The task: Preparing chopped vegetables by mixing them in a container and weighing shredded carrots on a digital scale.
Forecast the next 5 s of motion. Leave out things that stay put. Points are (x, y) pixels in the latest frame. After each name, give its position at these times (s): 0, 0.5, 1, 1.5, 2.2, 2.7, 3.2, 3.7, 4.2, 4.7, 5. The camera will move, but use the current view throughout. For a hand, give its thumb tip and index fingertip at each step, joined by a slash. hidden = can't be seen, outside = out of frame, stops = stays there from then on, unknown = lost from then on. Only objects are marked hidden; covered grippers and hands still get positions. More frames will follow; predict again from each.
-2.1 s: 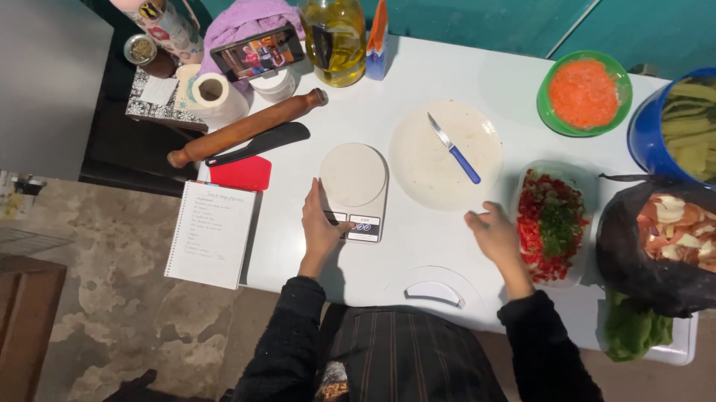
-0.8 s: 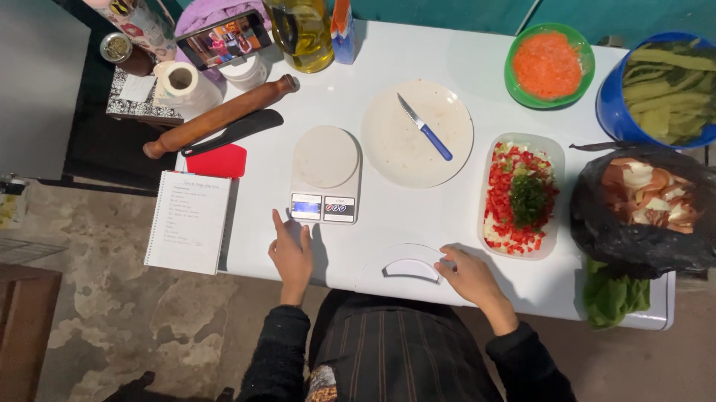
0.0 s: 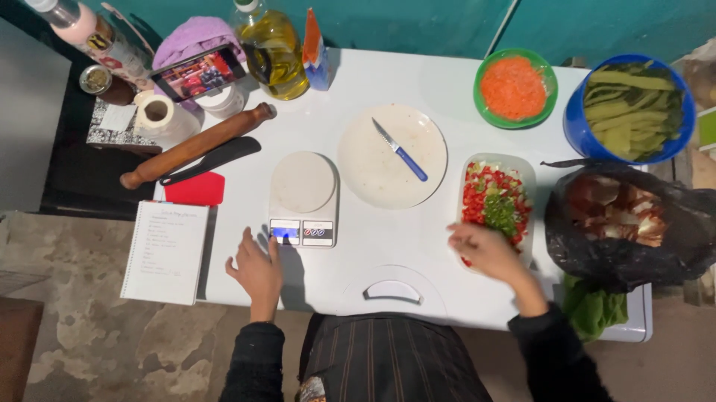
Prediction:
shredded carrot patty on plastic film: (514, 87) (514, 87) (516, 87) (519, 85) (518, 79) (517, 75) (521, 71) (534, 50) (340, 170) (299, 187) (295, 186)
left hand: (275, 240)/(248, 229) (452, 148)/(453, 133) (496, 128)/(502, 106) (506, 128)/(521, 107) (517, 113)/(518, 94) (521, 93)/(519, 89) (536, 89)/(528, 84) (443, 118)/(443, 108) (276, 160)/(302, 164) (237, 177)/(268, 185) (235, 173)/(269, 184)
right hand: (451, 242)/(450, 228) (557, 64)/(559, 58) (560, 71)/(567, 73) (558, 72)/(562, 66) (560, 53)/(556, 64) (541, 59)/(537, 62) (553, 60)/(549, 59) (573, 43)/(557, 37) (365, 162)/(361, 155) (316, 182)/(317, 173) (312, 185)/(316, 179)

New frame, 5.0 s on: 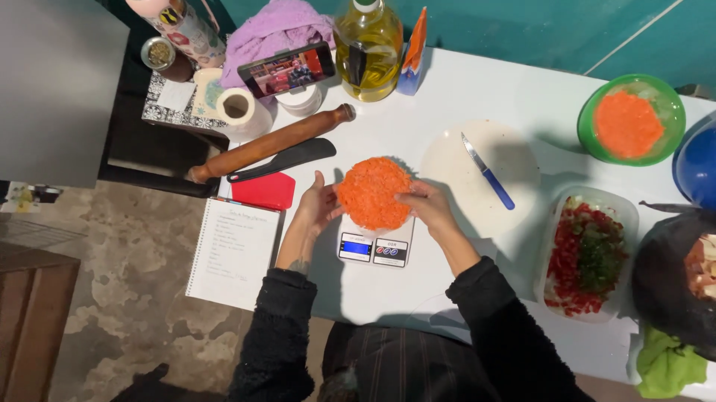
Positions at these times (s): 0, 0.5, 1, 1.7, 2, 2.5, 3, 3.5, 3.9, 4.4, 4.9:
shredded carrot patty on plastic film: (376, 193) (378, 188) (384, 185) (384, 185) (384, 185) (389, 187) (489, 157) (685, 100) (666, 106) (672, 101) (667, 109)
left hand: (317, 171)/(347, 186) (322, 163)/(346, 178) (223, 148)/(269, 147) (236, 146)/(282, 146) (316, 169)/(339, 176) (334, 169)/(358, 181) (435, 128)/(452, 142) (642, 58)/(631, 89) (664, 65)/(619, 92) (673, 69)/(625, 100) (616, 112)/(602, 125)
right hand: (397, 197)/(400, 190) (405, 190)/(412, 181) (539, 147)/(528, 137) (526, 150)/(516, 139) (444, 176)/(443, 180) (424, 179)/(418, 182) (527, 157)/(513, 154) outside/(704, 101) (706, 90)/(676, 114) (696, 79)/(685, 102) outside/(710, 145)

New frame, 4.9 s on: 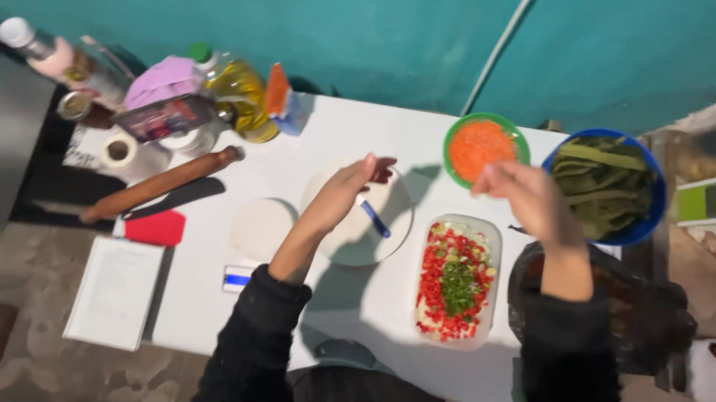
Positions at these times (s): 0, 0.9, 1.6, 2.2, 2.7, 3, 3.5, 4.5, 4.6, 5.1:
purple towel: (163, 82) (163, 82) (163, 82) (163, 82) (163, 82) (163, 82) (172, 99) hidden hidden hidden
left hand: (369, 158)/(387, 168) (254, 321)/(257, 297) (259, 304)/(259, 285) (298, 371)/(319, 331) (257, 370)/(259, 366) (164, 294)/(148, 271) (126, 93)/(132, 85) unknown
right hand: (491, 170)/(479, 184) (294, 343)/(294, 333) (274, 336)/(283, 332) (341, 382)/(344, 370) (322, 371)/(323, 360) (258, 382)/(267, 364) (277, 339)/(285, 329) outside/(11, 373) outside unknown

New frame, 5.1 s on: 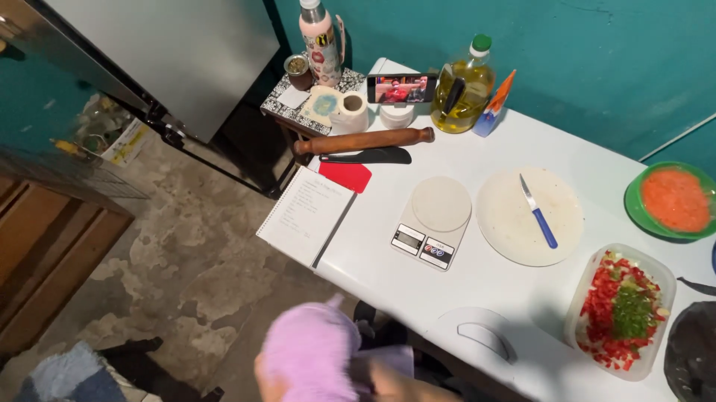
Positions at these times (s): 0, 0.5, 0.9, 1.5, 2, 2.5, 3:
purple towel: hidden (360, 343) (354, 315) (347, 314) (358, 274) (231, 30) (386, 29)

